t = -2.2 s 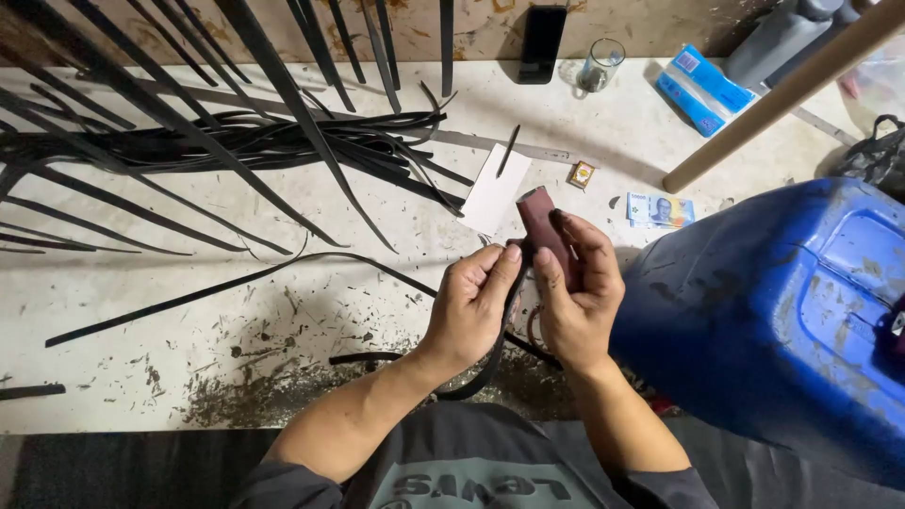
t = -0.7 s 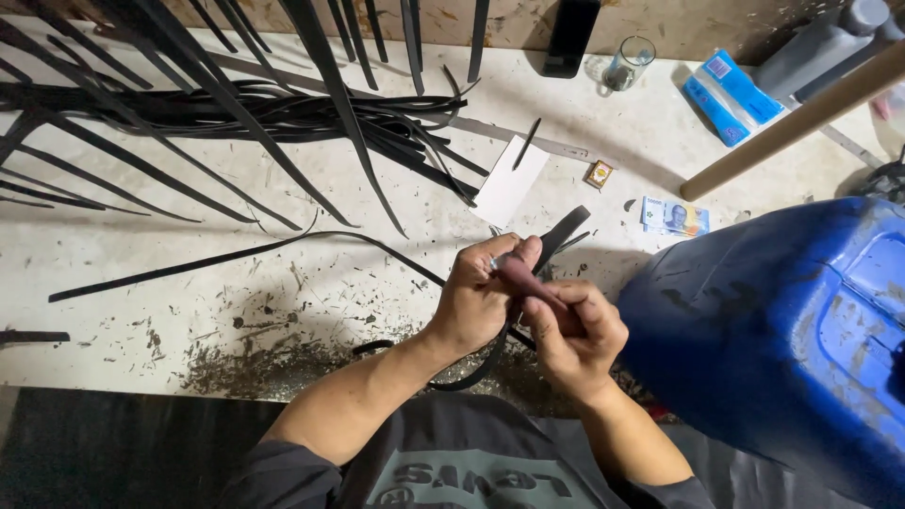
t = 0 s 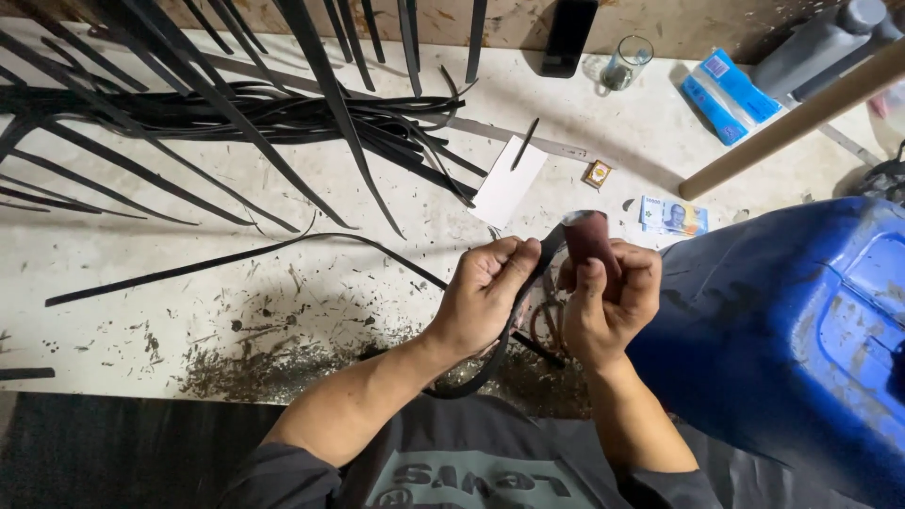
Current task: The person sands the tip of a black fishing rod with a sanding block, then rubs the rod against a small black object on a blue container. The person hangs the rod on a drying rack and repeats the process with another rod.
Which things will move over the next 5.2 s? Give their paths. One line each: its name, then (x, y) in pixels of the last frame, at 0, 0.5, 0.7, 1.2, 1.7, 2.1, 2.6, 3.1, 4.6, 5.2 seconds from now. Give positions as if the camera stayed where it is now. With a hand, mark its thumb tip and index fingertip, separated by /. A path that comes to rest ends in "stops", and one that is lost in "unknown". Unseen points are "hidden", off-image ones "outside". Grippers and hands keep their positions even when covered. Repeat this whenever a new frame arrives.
maroon sanding block: (591, 247) (608, 191) (604, 206) (563, 242) (584, 231) (600, 202) (542, 258) (550, 238) (534, 231) (581, 184)
long flat black strip (rod): (518, 294) (533, 275) (530, 267) (520, 288) (526, 279) (539, 266) (517, 289) (527, 280) (516, 277) (529, 262)
left hand: (532, 242)/(534, 281) (522, 273)/(524, 312) (517, 264)/(521, 306) (523, 259)/(528, 298) (526, 254)/(530, 295) (527, 264)/(529, 299) (515, 263)/(515, 303) (513, 269)/(514, 306) (508, 264)/(509, 300) (505, 271)/(506, 309)
right hand: (594, 261)/(596, 261) (614, 205)/(610, 207) (623, 225)/(615, 230) (574, 251)/(577, 255) (590, 245)/(586, 245) (600, 220)/(602, 221) (548, 272)/(546, 270) (557, 254)/(561, 270) (544, 245)/(556, 267) (589, 199)/(588, 221)

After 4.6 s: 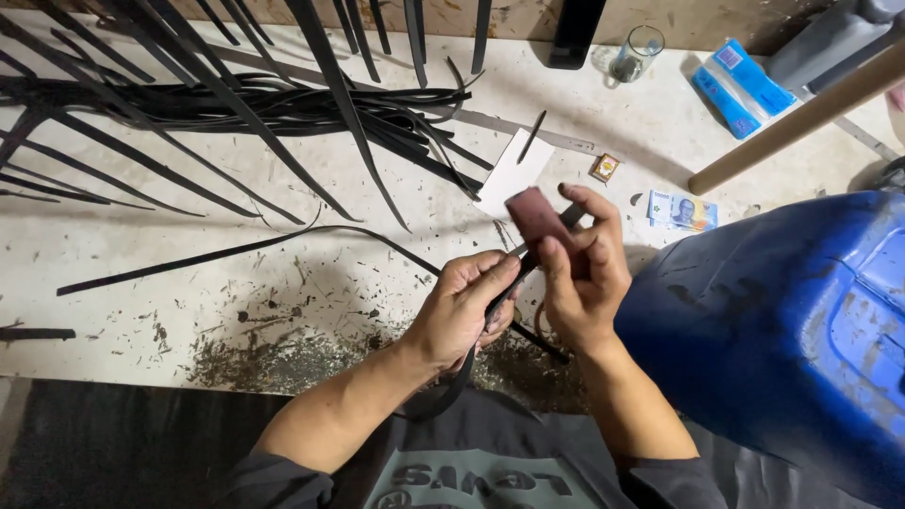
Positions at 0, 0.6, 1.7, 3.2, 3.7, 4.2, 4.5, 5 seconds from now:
maroon sanding block: (540, 223) (589, 176) (556, 194) (569, 192) (514, 249) (567, 193) (558, 201) (515, 250)
long flat black strip (rod): (522, 270) (535, 255) (524, 255) (527, 256) (499, 284) (522, 254) (520, 260) (500, 295)
left hand: (514, 257)/(515, 293) (510, 263)/(511, 302) (508, 255)/(507, 292) (503, 270)/(503, 312) (502, 265)/(501, 301) (500, 263)/(501, 304) (496, 269)/(497, 313) (500, 272)/(499, 310)
right hand: (550, 238)/(562, 260) (597, 191)/(596, 214) (565, 204)/(564, 226) (586, 207)/(584, 223) (518, 255)/(522, 269) (584, 208)/(579, 224) (571, 220)/(567, 239) (526, 261)/(525, 278)

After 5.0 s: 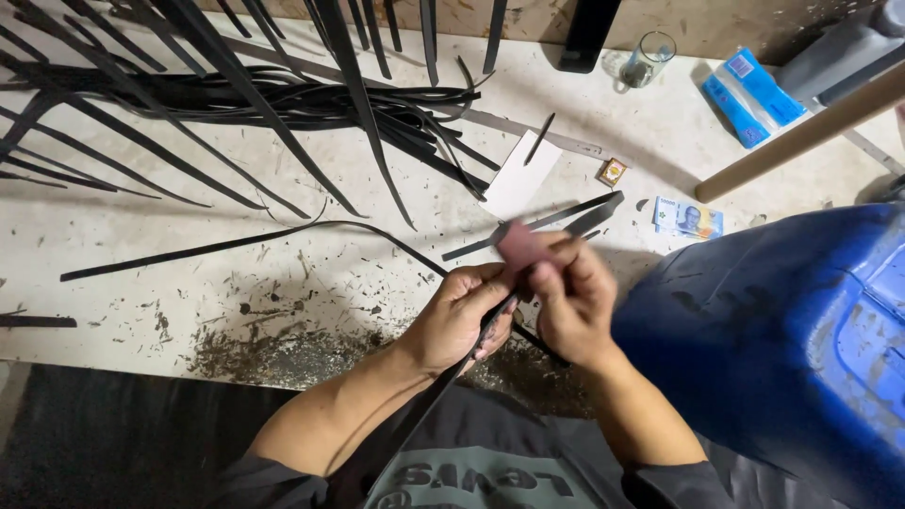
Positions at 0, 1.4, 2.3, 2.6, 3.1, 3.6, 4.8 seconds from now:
maroon sanding block: (526, 252) (518, 226) (553, 218) (565, 201) (577, 200) (587, 198) (542, 233)
long flat black strip (rod): (509, 296) (515, 281) (531, 261) (534, 249) (532, 252) (544, 250) (522, 264)
left hand: (510, 273)/(508, 311) (504, 276)/(499, 316) (507, 271)/(503, 307) (503, 272)/(499, 310) (512, 295)/(514, 299) (501, 292)/(517, 293) (512, 281)/(526, 280)
right hand: (537, 263)/(535, 280) (536, 238)/(537, 257) (563, 231)/(564, 255) (575, 218)/(570, 238) (589, 218)/(596, 240) (599, 214)/(606, 237) (553, 243)/(568, 273)

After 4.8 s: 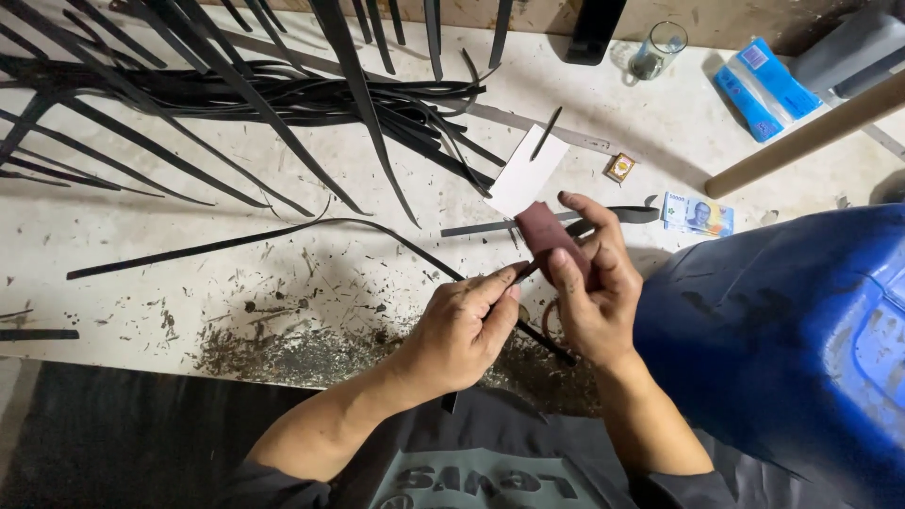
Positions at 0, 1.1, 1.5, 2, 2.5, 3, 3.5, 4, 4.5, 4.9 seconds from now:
maroon sanding block: (549, 238) (545, 242) (531, 259) (553, 253) (543, 250) (547, 239) (581, 229) (593, 209) (503, 266) (536, 216)
long flat black strip (rod): (527, 270) (569, 236) (582, 219) (590, 237) (598, 230) (601, 226) (547, 270) (551, 249) (591, 234) (532, 249)
left hand: (517, 289)/(532, 287) (509, 302)/(516, 274) (516, 302)/(519, 276) (509, 301)/(516, 277) (513, 307)/(522, 280) (517, 302)/(523, 276) (502, 301)/(523, 289) (492, 279)/(523, 267) (501, 283)/(513, 289) (495, 274)/(524, 263)
right hand: (560, 249)/(575, 279) (548, 254)/(565, 284) (535, 273)/(552, 302) (548, 268)/(563, 293) (544, 263)/(560, 293) (543, 252)/(554, 277) (555, 241)/(589, 253) (576, 219)/(590, 213) (523, 289)/(516, 255) (549, 245)/(547, 205)

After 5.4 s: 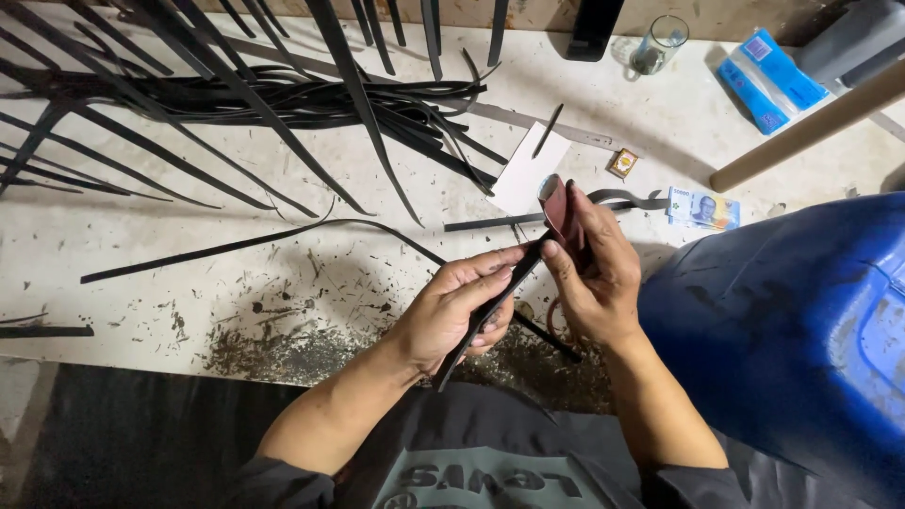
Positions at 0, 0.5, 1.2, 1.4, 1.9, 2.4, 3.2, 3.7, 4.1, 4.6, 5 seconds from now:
maroon sanding block: (560, 211) (594, 188) (496, 268) (486, 276) (522, 233) (497, 259) (575, 250) (555, 237) hidden hidden hidden
long flat black strip (rod): (534, 253) (557, 235) (571, 235) (566, 235) (526, 274) (566, 226) (542, 252) (546, 271) (583, 275) (676, 286) (652, 313)
left hand: (505, 272)/(534, 250) (497, 281)/(528, 266) (509, 283)/(515, 300) (512, 272)/(521, 301) (517, 263)/(525, 284) (521, 256)/(541, 266) (505, 241)/(524, 214) (512, 246)/(520, 216) (564, 302)/(557, 317) (625, 321)/(637, 300) (642, 340)/(674, 319)
right hand: (547, 243)/(577, 190) (585, 223)/(616, 170) (522, 286)/(510, 252) (511, 296)/(498, 261) (547, 257)/(544, 218) (527, 279)/(516, 246) (588, 278)/(597, 235) (545, 342)/(576, 263) (589, 270)/(593, 263) (686, 279)/(691, 259) (711, 313)/(724, 303)

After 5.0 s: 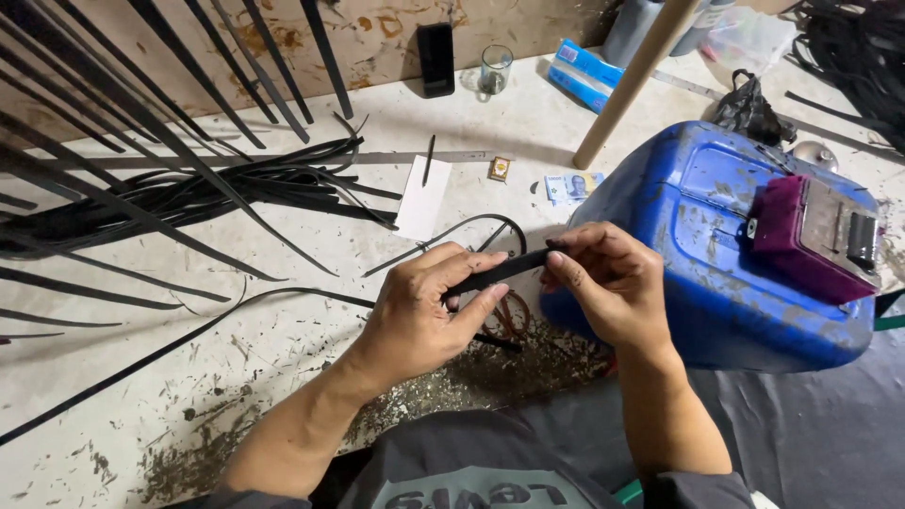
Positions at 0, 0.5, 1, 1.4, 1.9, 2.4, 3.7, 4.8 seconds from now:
long flat black strip (rod): (503, 269) (661, 221) (849, 202) (700, 146) (704, 141) (713, 140) (761, 164) (754, 171)
left hand: (495, 291)/(511, 265) (643, 213)/(650, 203) (841, 191)/(853, 183) (831, 206)/(840, 195) (831, 203)/(836, 194) (824, 200)/(833, 192) (892, 221)/(866, 222) (879, 222)/(866, 225)
right hand: (551, 255)/(558, 244) (718, 237)/(721, 219) outside/(904, 221) (893, 229)/(890, 225) (888, 218)/(878, 217) (876, 217)/(875, 214) outside/(903, 229) outside

